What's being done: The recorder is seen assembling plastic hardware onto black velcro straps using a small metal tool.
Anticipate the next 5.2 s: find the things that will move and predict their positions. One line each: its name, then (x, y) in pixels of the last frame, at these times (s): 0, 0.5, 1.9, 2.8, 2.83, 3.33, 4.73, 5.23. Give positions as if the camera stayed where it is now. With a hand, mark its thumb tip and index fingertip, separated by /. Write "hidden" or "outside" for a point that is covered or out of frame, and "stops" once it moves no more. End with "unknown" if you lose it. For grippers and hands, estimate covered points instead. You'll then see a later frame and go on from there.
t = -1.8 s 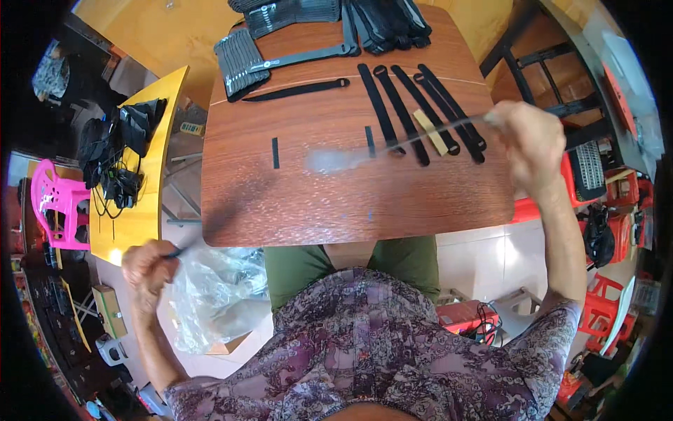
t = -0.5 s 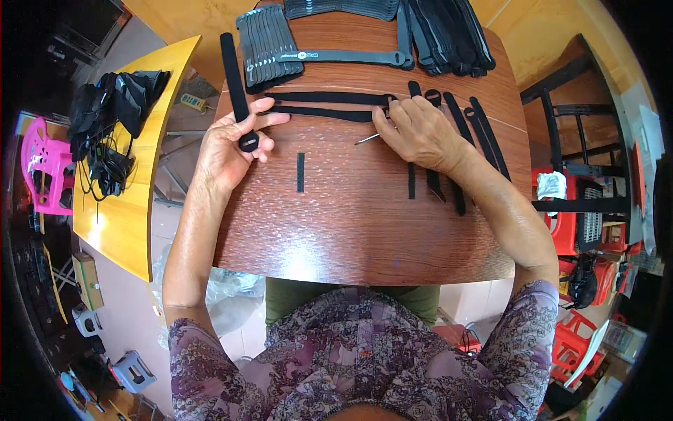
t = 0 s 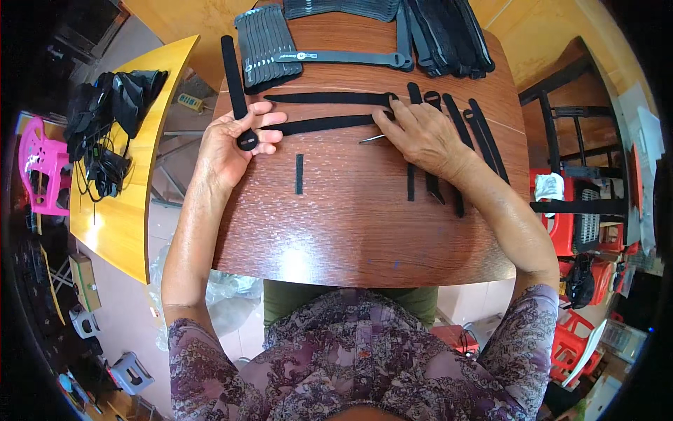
black velcro strap: (321, 124) (335, 127) stops
layered black and grey velcro straps: (236, 93) (250, 101) (327, 211) (302, 239) (302, 238) (304, 242) (306, 234) (302, 233)
small metal tool with clear handle: (376, 138) hidden (394, 271) (385, 257) (385, 257) (403, 254) (379, 246) (378, 247)
left hand: (251, 107)/(268, 105) (275, 130)/(307, 124) (367, 248)/(372, 233) (365, 256)/(365, 237) (365, 255)/(365, 237) (362, 254)/(357, 232) (361, 241)/(356, 225) (361, 241)/(356, 223)
right hand: (396, 129)/(386, 112) (389, 180)/(393, 153) (409, 283)/(401, 259) (415, 281)/(398, 250) (414, 281)/(397, 249) (420, 273)/(410, 243) (407, 272)/(390, 238) (406, 272)/(388, 240)

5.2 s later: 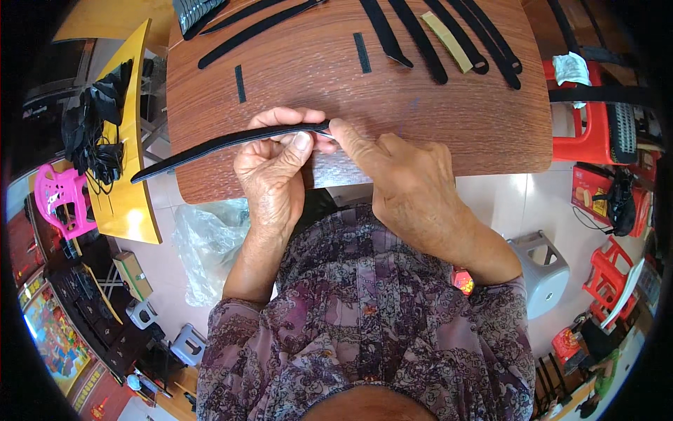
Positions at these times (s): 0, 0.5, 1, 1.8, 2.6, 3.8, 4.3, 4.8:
layered black and grey velcro straps: (230, 140) (228, 143) (227, 142) (227, 135) (304, 82) (246, 100) (255, 96) (256, 95)
small metal tool with clear handle: (330, 137) (331, 134) (331, 132) (337, 132) (459, 136) (339, 136) stops
left hand: (305, 134)/(296, 114) (308, 132)/(298, 118) (309, 132)/(302, 117) (307, 132)/(306, 117) (315, 134)/(319, 132) (299, 123)/(317, 113) (278, 117)/(311, 118) (277, 117)/(311, 118)
right hand: (382, 166)/(337, 125) (380, 163)/(337, 121) (375, 161)/(346, 123) (367, 147)/(366, 131) (371, 155)/(376, 140) (361, 153)/(367, 124) (368, 157)/(370, 118) (366, 154)/(370, 116)

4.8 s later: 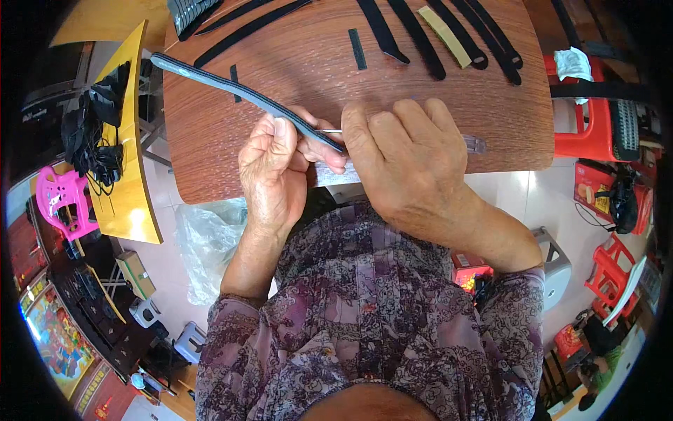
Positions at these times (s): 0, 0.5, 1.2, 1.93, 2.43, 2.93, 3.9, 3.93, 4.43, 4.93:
layered black and grey velcro straps: (250, 95) (245, 106) (241, 117) (246, 111) (242, 113) (238, 114) (246, 97) (246, 97) (233, 113) (258, 106)
small metal tool with clear handle: (336, 132) (333, 133) (344, 136) (338, 113) (338, 128) stops
left hand: (272, 116)/(307, 117) (291, 122)/(307, 114) (297, 123)/(308, 98) (297, 126)/(304, 104) (310, 133)/(303, 105) (314, 132)/(305, 107) (298, 123)/(305, 116) (298, 123)/(305, 116) (299, 127)/(304, 125) (296, 117)/(308, 108)
right hand: (362, 152)/(366, 113) (365, 151)/(359, 110) (379, 157)/(363, 134) (365, 130)/(347, 104) (383, 148)/(356, 109) (372, 153)/(353, 114) (373, 155)/(372, 123) (373, 155)/(372, 123) (366, 159)/(368, 128) (372, 152)/(358, 118)

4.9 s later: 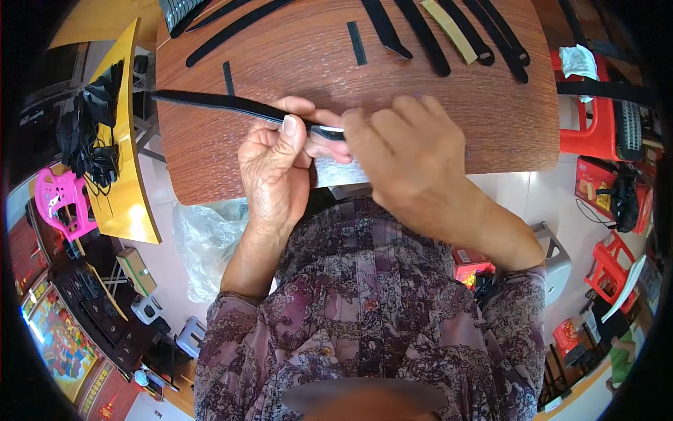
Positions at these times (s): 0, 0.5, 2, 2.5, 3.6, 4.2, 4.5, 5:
layered black and grey velcro straps: (250, 107) (241, 107) (225, 124) (224, 127) (227, 205) (312, 195) (299, 186) (316, 189)
small metal tool with clear handle: (336, 129) (339, 126) (335, 133) (335, 134) (335, 130) (383, 137) (350, 138) (358, 146)
left hand: (290, 118)/(304, 108) (298, 120)/(301, 101) (309, 131)/(295, 111) (311, 134)/(297, 113) (323, 139)/(302, 122) (318, 154)/(318, 78) (315, 134)/(331, 110) (333, 140)/(344, 134)
right hand: (372, 153)/(357, 118) (383, 153)/(359, 112) (375, 157)/(354, 129) (375, 155)/(353, 133) (379, 157)/(351, 109) (376, 160)/(360, 107) (374, 161)/(370, 126) (363, 157)/(382, 161)

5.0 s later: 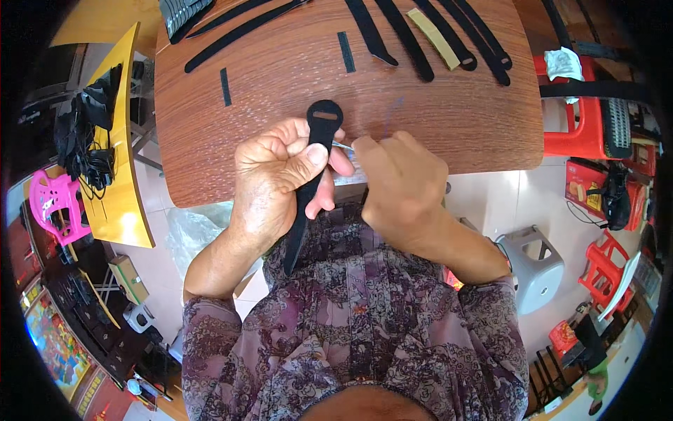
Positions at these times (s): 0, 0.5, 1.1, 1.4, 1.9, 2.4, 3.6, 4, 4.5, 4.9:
layered black and grey velcro straps: (308, 187) (318, 192) (319, 193) (316, 177) (334, 173) (341, 181) (329, 186) (329, 190) (335, 191) (328, 204)
small metal tool with clear handle: (347, 147) (349, 152) (352, 150) (356, 136) (360, 148) (369, 144) (364, 151) (359, 167) (365, 166) (343, 171)
left hand: (324, 141)/(334, 136) (339, 153)/(346, 144) (345, 152)/(352, 138) (335, 145)/(341, 146) (355, 157)/(356, 164) (335, 125)/(371, 147) (323, 128)/(357, 158) (319, 142)/(356, 176) (330, 143)/(354, 176) (324, 164)/(346, 192)
right hand: (352, 157)/(370, 161) (351, 163)/(368, 170) (371, 164)/(355, 140) (385, 154)/(369, 134) (368, 149)/(368, 158) (383, 145)/(379, 150) (369, 155)/(374, 167) (367, 167)/(367, 187) (370, 162)/(371, 183) (369, 187)/(370, 201)

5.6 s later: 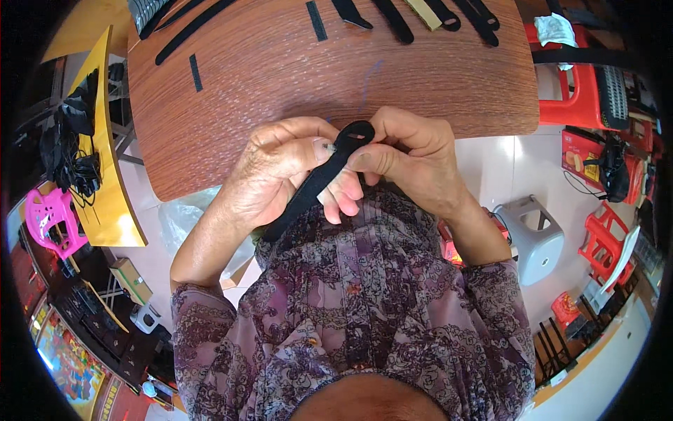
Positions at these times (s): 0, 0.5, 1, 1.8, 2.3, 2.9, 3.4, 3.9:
layered black and grey velcro straps: (314, 185) (316, 188) (325, 196) (299, 209) (305, 210) (291, 198) (293, 219) (298, 230)
small metal tool with clear handle: (331, 147) (327, 157) (338, 166) (305, 181) (313, 165) (311, 169) (309, 172) hidden
left hand: (331, 145)/(352, 149) (315, 159)/(345, 157) (321, 147)/(351, 165) (307, 158)/(316, 166) (319, 177)/(319, 172) (291, 154)/(290, 154) (313, 152)/(315, 163) (326, 164)/(326, 166)
right hand: (355, 152)/(377, 167) (354, 164)/(362, 170) (358, 173)/(364, 185) (325, 183)/(340, 191) (330, 179)/(348, 190) (329, 154)/(334, 167) (317, 177)/(344, 167) (326, 203)/(351, 195)

